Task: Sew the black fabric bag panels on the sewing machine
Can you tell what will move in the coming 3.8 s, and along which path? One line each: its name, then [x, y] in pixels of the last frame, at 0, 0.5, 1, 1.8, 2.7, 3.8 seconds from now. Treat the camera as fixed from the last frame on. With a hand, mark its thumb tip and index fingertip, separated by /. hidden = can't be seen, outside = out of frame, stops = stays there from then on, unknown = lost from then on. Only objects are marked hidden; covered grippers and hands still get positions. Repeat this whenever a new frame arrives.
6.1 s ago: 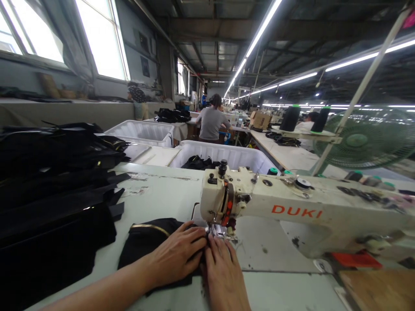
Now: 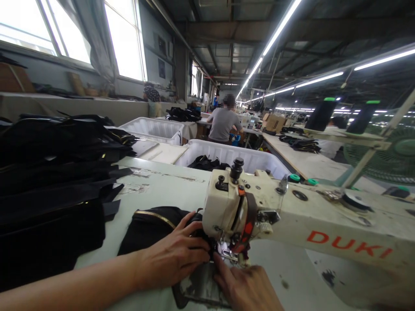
black fabric bag with gold zipper: [159, 235] [163, 229] [172, 237] [163, 296] outside outside
left hand: [203, 261]/[213, 266] [204, 250]/[212, 255] [167, 233]/[184, 220] outside unknown
right hand: [219, 275]/[215, 254] [221, 269]/[216, 257] [221, 286]/[224, 294] outside/[207, 283] unknown

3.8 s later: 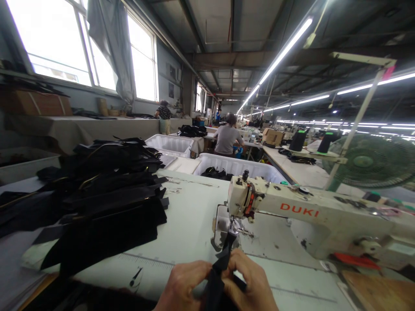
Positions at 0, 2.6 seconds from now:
black fabric bag with gold zipper: [217, 281] [201, 214]
left hand: [214, 283]/[222, 286] outside

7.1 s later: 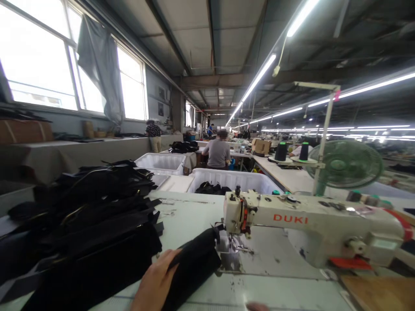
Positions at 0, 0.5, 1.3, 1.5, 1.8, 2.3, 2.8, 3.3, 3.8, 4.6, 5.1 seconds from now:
black fabric bag with gold zipper: [191, 266] [197, 267] [212, 281] [216, 279] [212, 284] [232, 285] [218, 305] [219, 310] outside outside [202, 293]
left hand: [175, 257]/[184, 250] [191, 258]/[196, 252] [215, 277]/[218, 274] [208, 277]/[215, 274] [197, 255]/[202, 262] [220, 283]/[213, 276] [212, 288]/[214, 276] [204, 292]/[215, 286] [202, 294]/[205, 291] [204, 285]/[209, 293] [200, 265]/[200, 274]

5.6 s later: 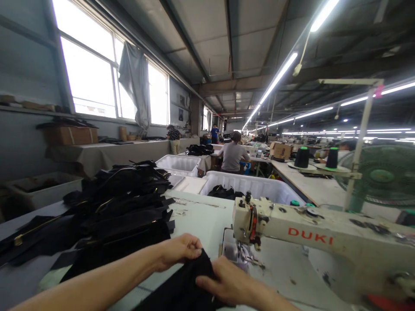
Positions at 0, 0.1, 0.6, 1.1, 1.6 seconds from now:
black fabric bag with gold zipper: [185, 288] [168, 288] [199, 291] [201, 240] [197, 252]
left hand: [209, 247]/[200, 253] [212, 245]/[204, 249] [239, 262]/[234, 260] [210, 215]/[212, 219] [196, 225]/[196, 231]
right hand: [199, 275]/[213, 286] [199, 268]/[202, 282] [228, 287]/[230, 289] [220, 236]/[219, 236] [212, 243]/[207, 235]

